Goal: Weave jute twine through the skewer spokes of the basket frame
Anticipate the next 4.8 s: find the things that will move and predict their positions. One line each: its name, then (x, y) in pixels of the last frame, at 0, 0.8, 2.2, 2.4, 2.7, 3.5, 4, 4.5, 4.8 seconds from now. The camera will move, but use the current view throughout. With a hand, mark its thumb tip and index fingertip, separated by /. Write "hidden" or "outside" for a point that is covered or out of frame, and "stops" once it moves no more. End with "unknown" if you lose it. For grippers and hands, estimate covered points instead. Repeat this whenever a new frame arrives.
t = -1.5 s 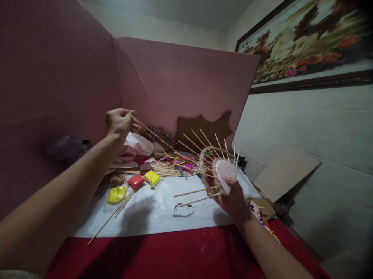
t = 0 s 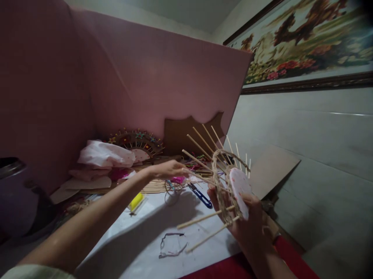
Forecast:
fan-shaped skewer basket frame with pink dotted base: hidden (223, 181) (238, 176) (238, 176) (237, 176) (238, 175) (240, 174) stops
jute twine strand: (170, 175) (157, 129) (202, 211) (198, 199) (191, 182) (178, 144) (190, 84) (180, 76) (166, 201)

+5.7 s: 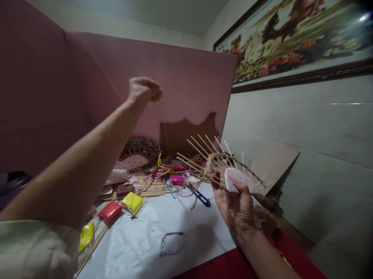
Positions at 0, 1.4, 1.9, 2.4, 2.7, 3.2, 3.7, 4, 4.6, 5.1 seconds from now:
fan-shaped skewer basket frame with pink dotted base: (232, 172) (231, 172) (233, 172) (233, 171) (234, 170) (228, 172) (219, 174) (211, 182) (194, 204) (197, 203)
jute twine strand: (161, 128) (189, 195) (163, 176) (130, 151) (175, 210) (151, 176) (147, 174) (146, 212) (154, 235) (142, 242)
left hand: (158, 89)/(160, 88) (171, 141)/(170, 140) unknown
right hand: (232, 180)/(233, 171) (232, 180)/(233, 170) (233, 180)/(234, 172) (234, 179)/(234, 170) (226, 184)/(229, 175) (220, 187)/(224, 184) (218, 192)/(223, 195) (216, 199)/(217, 196) (205, 229)/(190, 217) (204, 216)/(193, 211)

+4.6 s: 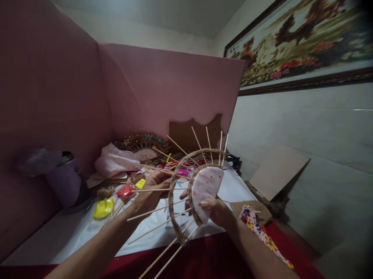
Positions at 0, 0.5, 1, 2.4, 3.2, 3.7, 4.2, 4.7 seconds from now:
fan-shaped skewer basket frame with pink dotted base: (196, 186) (198, 187) (197, 191) (190, 210) (189, 216) (188, 221) (187, 223) (188, 235)
jute twine strand: (163, 203) (154, 206) (163, 187) (161, 193) (155, 194) (153, 194) (154, 193) (147, 203)
left hand: (177, 179)/(176, 178) (173, 186)/(173, 188) (161, 176)/(153, 181) (160, 182)/(155, 183) (157, 184)/(146, 189) (154, 178)/(142, 186) (153, 185)/(154, 182) (144, 186)/(139, 191)
right hand: (203, 204)/(192, 196) (203, 197)/(194, 193) (203, 198)/(195, 196) (200, 214)/(194, 205) (201, 224)/(191, 212) (201, 229)/(190, 215) (200, 229)/(191, 216) (207, 243)/(185, 223)

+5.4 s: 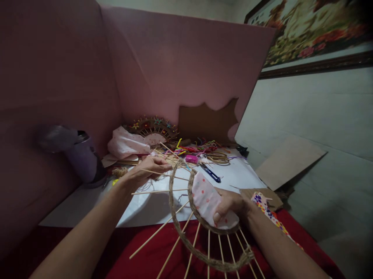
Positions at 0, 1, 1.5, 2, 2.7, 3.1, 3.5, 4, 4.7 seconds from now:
fan-shaped skewer basket frame with pink dotted base: (199, 215) (198, 214) (198, 222) (197, 231) (198, 220) (197, 213) (196, 204) (196, 193) (186, 159)
jute twine strand: (149, 186) (165, 169) (161, 175) (160, 179) (154, 187) (156, 186) (160, 183) (162, 185) (154, 187)
left hand: (174, 166)/(162, 171) (160, 154)/(162, 157) (159, 159)/(160, 158) (163, 164)/(160, 167) (172, 165)/(165, 171) (173, 163)/(173, 164) (175, 166)/(177, 163) (175, 162)/(176, 161) (177, 168)/(175, 163)
right hand: (218, 223)/(197, 205) (215, 224)/(201, 211) (218, 229)/(196, 213) (221, 245)/(200, 228) (218, 232)/(195, 211) (216, 225)/(192, 203) (205, 201)/(194, 197) (204, 178)/(196, 177) (199, 147)/(198, 142)

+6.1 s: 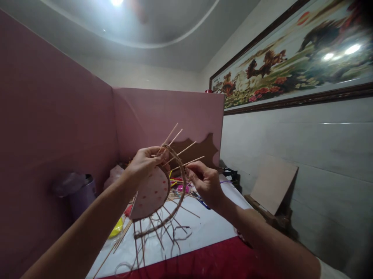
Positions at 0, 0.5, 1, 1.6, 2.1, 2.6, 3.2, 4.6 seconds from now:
fan-shaped skewer basket frame with pink dotted base: (160, 192) (146, 172) (118, 200) (163, 243) (162, 251) (159, 254) (158, 257) (158, 259)
jute twine strand: (175, 236) (184, 172) (199, 146) (195, 223) (191, 218) (190, 205) (189, 204) (191, 208)
left hand: (172, 154)/(173, 154) (150, 138)/(149, 129) (139, 154)/(144, 141) (177, 204)/(180, 199) (177, 209)/(180, 203) (175, 210)/(178, 205) (173, 210)/(176, 204) (173, 213)/(174, 202)
right hand: (187, 171)/(184, 170) (199, 188)/(202, 193) (220, 151)/(217, 155) (198, 189)/(186, 204) (182, 201)/(184, 203) (190, 191)/(193, 193) (191, 188)/(195, 191) (194, 195)/(197, 196)

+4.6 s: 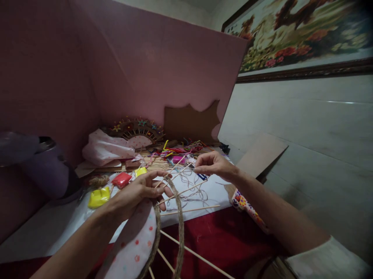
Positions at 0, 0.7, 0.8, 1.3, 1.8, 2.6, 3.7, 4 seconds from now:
fan-shaped skewer basket frame with pink dotted base: (148, 242) (147, 242) (147, 241) (147, 242) (146, 243) (145, 245) (140, 245) (139, 245)
jute twine strand: (189, 184) (191, 196) (191, 197) (187, 200) (186, 198) (186, 190) (185, 185) (185, 190)
right hand: (195, 171)/(198, 172) (188, 187)/(186, 187) (188, 191)/(183, 188) (187, 200)/(181, 197) (190, 196)/(185, 195) (184, 179)/(183, 180) (189, 215)/(184, 221) (198, 218)/(187, 221)

